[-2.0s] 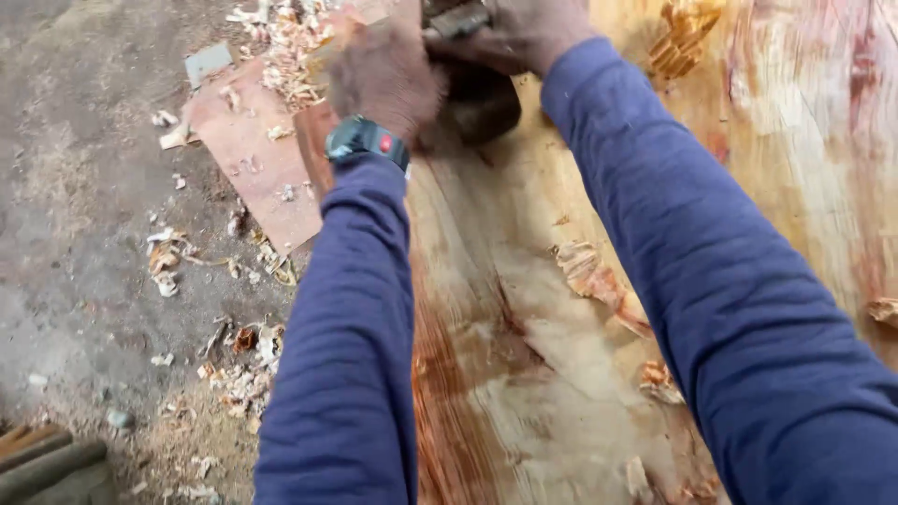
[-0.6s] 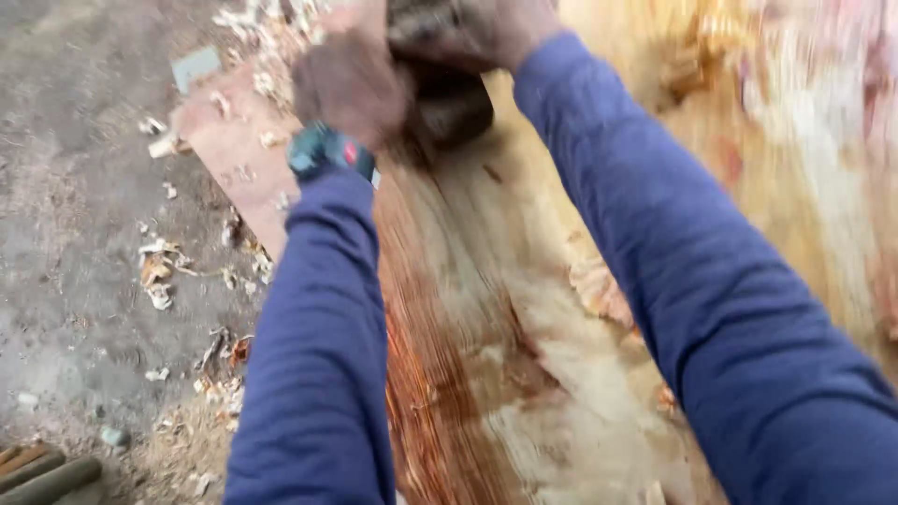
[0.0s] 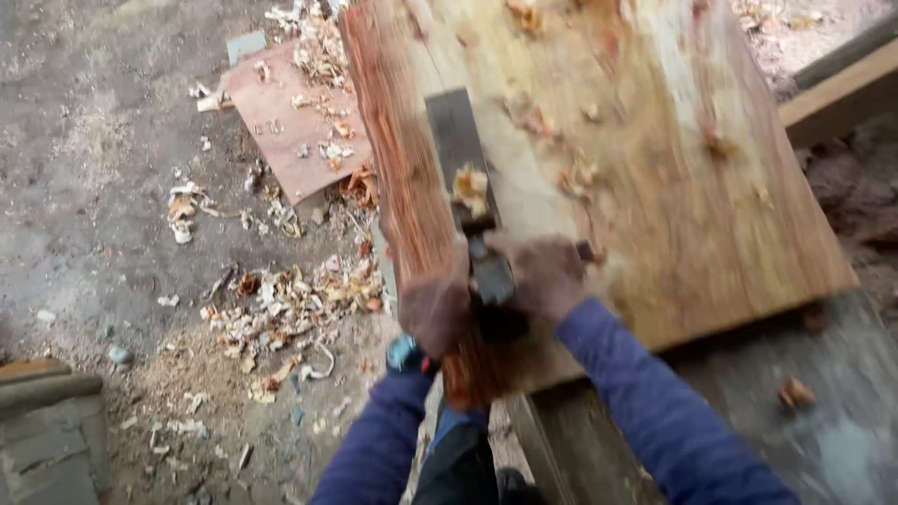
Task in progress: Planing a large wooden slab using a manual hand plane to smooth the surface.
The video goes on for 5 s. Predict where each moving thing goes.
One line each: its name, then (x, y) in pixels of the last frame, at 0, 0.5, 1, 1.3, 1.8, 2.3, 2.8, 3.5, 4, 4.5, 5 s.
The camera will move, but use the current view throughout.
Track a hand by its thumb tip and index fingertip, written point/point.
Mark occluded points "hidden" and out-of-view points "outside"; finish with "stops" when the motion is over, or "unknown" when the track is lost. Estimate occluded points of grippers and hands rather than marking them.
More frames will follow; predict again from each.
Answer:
wooden hand plane with crossbar handle: (474, 213) (497, 284) (440, 38) (441, 95) (537, 460) (427, 50) (425, 80) (549, 470) outside outside outside
left hand: (469, 286)/(460, 243) (485, 361)/(479, 345) (421, 80)/(411, 44) (438, 155)/(423, 139) outside/(507, 466) (414, 103)/(406, 61) (425, 138)/(407, 98) (549, 478)/(553, 389) (571, 488)/(572, 468) (336, 406)/(309, 368) (424, 501)/(418, 478)
right hand: (474, 282)/(487, 243) (516, 354)/(528, 325) unknown

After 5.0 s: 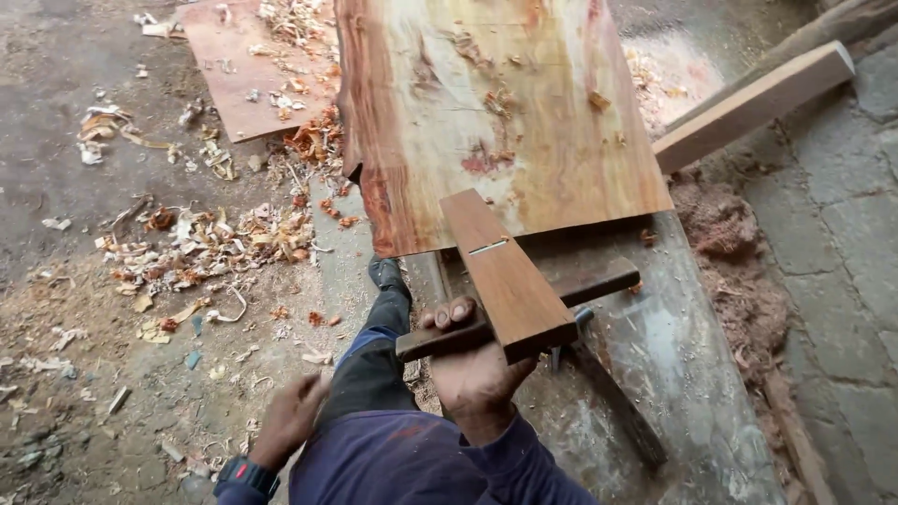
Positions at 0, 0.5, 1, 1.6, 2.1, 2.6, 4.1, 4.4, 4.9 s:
wooden hand plane with crossbar handle: (498, 261) (488, 267) (515, 288) (408, 191) (414, 304) (391, 193) (381, 100) (418, 323) (383, 107)
left hand: (325, 380)/(320, 373) (430, 232)/(440, 225) (407, 211)/(400, 226) (393, 263)/(335, 176) (405, 356)/(395, 297) (390, 261)/(367, 194) (389, 173)/(356, 137) (402, 383)/(395, 322) (394, 176)/(364, 112)
right hand: (535, 314)/(477, 295) (528, 323)/(469, 303) (549, 345)/(516, 355) (404, 256)/(417, 207) (432, 344)/(422, 308) (414, 233)/(400, 211) (379, 149)/(384, 110) (433, 361)/(428, 326) (368, 165)/(391, 130)

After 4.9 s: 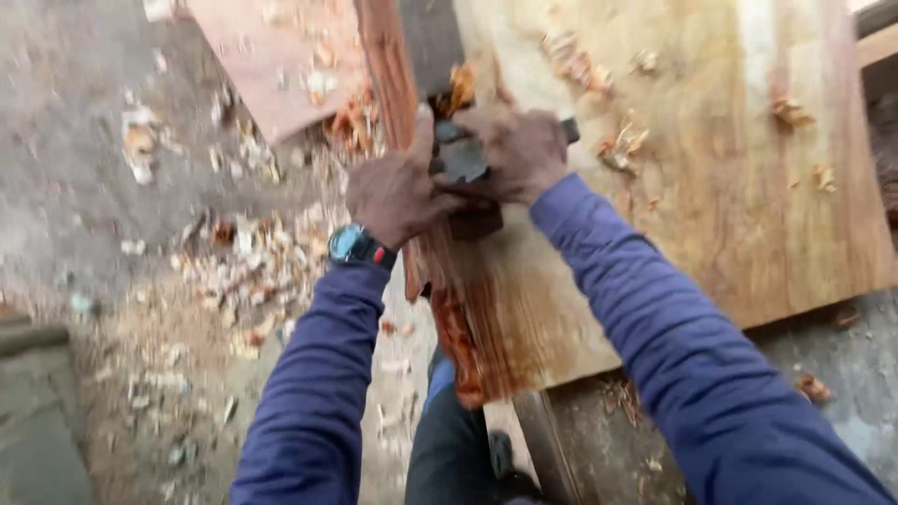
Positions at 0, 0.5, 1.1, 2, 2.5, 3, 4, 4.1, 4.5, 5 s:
wooden hand plane with crossbar handle: (452, 98) outside (436, 58) (454, 12) outside (515, 407) (405, 35) (405, 46) (494, 378) (447, 218)
left hand: (480, 203)/(426, 113) (432, 28)/outside (476, 148)/(415, 75) (440, 77)/(431, 43) (441, 64)/(403, 6) (510, 473)/(492, 423) (406, 90)/(383, 40) (410, 108)/(389, 75) (482, 430)/(469, 386) (438, 294)/(431, 265)
right hand: (441, 188)/(464, 124) (401, 9)/outside (445, 134)/(452, 76) (448, 70)/(465, 26) (425, 54)/outside (518, 490)/(533, 417) (394, 83)/(429, 46) (399, 107)/(429, 63) (487, 436)/(505, 386) (443, 284)/(468, 235)

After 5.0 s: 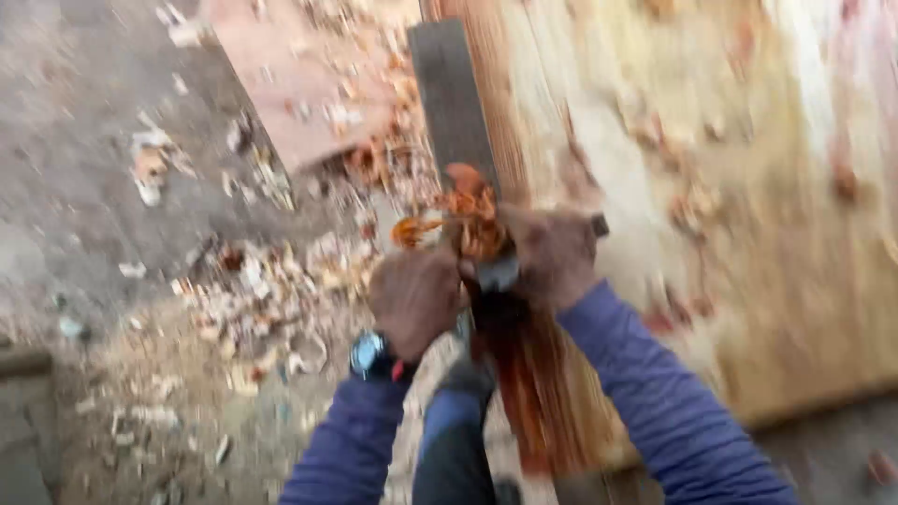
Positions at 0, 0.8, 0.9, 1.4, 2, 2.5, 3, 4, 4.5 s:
wooden hand plane with crossbar handle: (474, 201) outside (436, 19) outside (514, 242) (552, 296) (497, 43) (504, 148) (574, 354)
left hand: (459, 277)/(454, 248) (425, 36)/(412, 14) (415, 56)/(396, 29) (419, 58)/outside (515, 310)/(478, 244) (528, 369)/(525, 311) (488, 103)/(457, 101) (487, 248)/(483, 188) (536, 418)/(541, 372)

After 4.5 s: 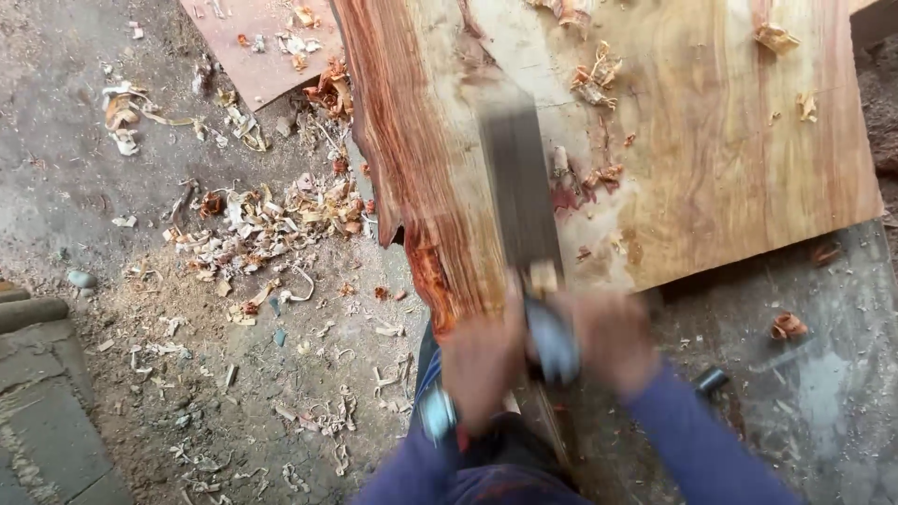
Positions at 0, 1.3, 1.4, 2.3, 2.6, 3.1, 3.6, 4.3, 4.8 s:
wooden hand plane with crossbar handle: (536, 267) (501, 338) (502, 352) (487, 325) (413, 42) outside (431, 151) (399, 22) (494, 401)
left hand: (503, 329)/(503, 284) (495, 404)/(479, 351) (494, 426)/(483, 366) (477, 389)/(460, 332) (424, 120)/(381, 54) (400, 42)/outside (431, 219)/(412, 168) (401, 86)/(386, 54) (491, 468)/(469, 417)
right hand: (542, 318)/(545, 281) (502, 417)/(516, 350) (502, 428)/(517, 364) (492, 381)/(508, 346) (409, 114)/(431, 65) (385, 22)/outside (431, 218)/(447, 173) (392, 73)/(418, 23) (492, 477)/(506, 404)

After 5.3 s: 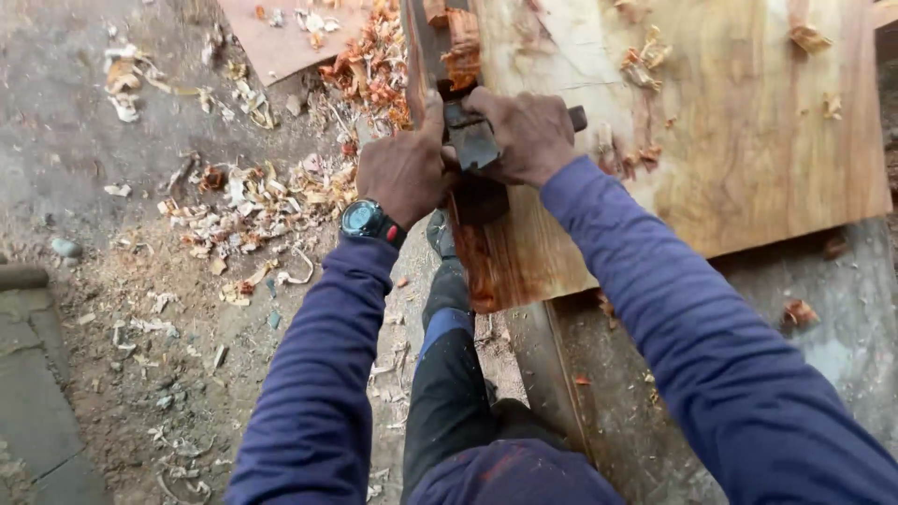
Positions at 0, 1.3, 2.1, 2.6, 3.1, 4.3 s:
wooden hand plane with crossbar handle: (459, 84) outside (540, 373) (512, 341) (516, 280) (495, 270)
claw hammer with dark handle: (747, 464) (747, 464) (747, 464) (722, 419) outside (798, 491)
left hand: (450, 162)/(429, 99) (441, 90)/(408, 19) (499, 383)/(558, 407) (472, 367)/(521, 369) (473, 323)/(547, 329) (493, 327)/(509, 313)
right hand: (447, 157)/(470, 117) (437, 61)/outside (707, 401)/(699, 346) (691, 375)/(711, 360) (704, 419)/(667, 419) (587, 399)/(604, 344)

